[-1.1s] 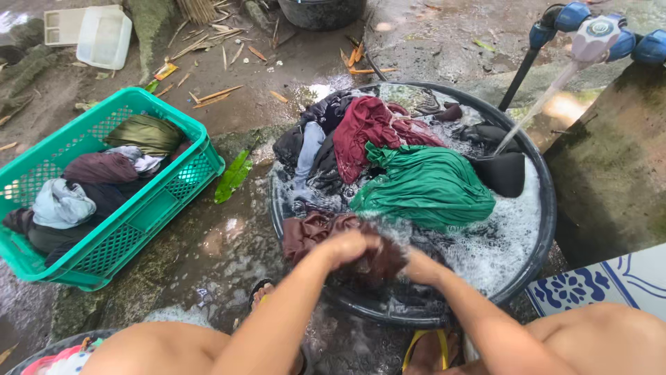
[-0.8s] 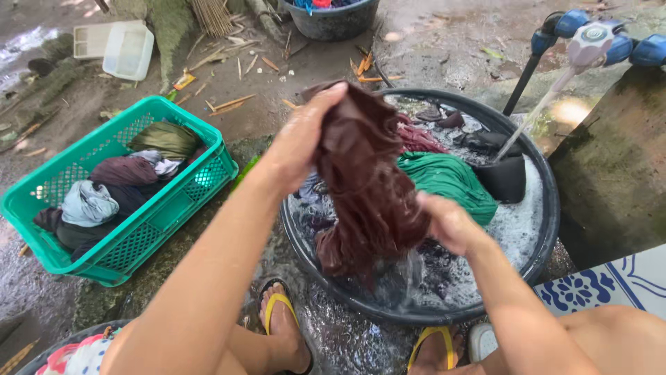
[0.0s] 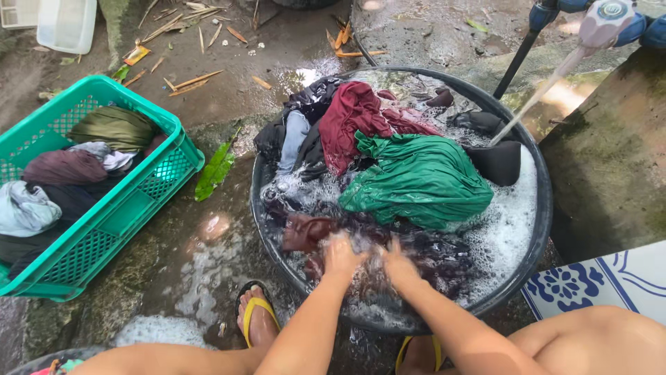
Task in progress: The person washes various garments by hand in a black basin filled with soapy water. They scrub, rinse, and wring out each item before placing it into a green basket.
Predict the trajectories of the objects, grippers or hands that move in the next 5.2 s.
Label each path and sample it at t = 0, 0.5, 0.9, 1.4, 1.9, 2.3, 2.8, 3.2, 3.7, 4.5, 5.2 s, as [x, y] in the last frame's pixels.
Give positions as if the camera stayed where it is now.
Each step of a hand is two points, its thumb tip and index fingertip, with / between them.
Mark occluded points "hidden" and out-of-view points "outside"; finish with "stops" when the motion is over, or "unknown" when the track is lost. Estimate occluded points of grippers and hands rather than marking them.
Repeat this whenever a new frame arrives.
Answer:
dark brown garment: [333, 248] [362, 220] [358, 223] [354, 226] [363, 253] [398, 72] [416, 187] [342, 165] [365, 142] [353, 230] [99, 125]
left hand: [365, 251]/[344, 231] [302, 175]/[312, 177] unknown
right hand: [382, 265]/[380, 249] [423, 179]/[408, 168] unknown

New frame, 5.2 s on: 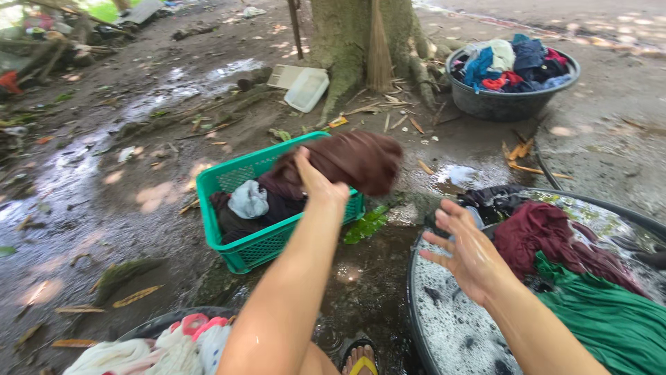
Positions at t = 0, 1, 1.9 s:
dark brown garment: [349, 164] [347, 205] [347, 205]
emerald green garment: [604, 318] [637, 362] [500, 346]
left hand: [299, 145]/[315, 145] outside/[507, 354] outside
right hand: [447, 214]/[443, 208] outside/[626, 356] outside

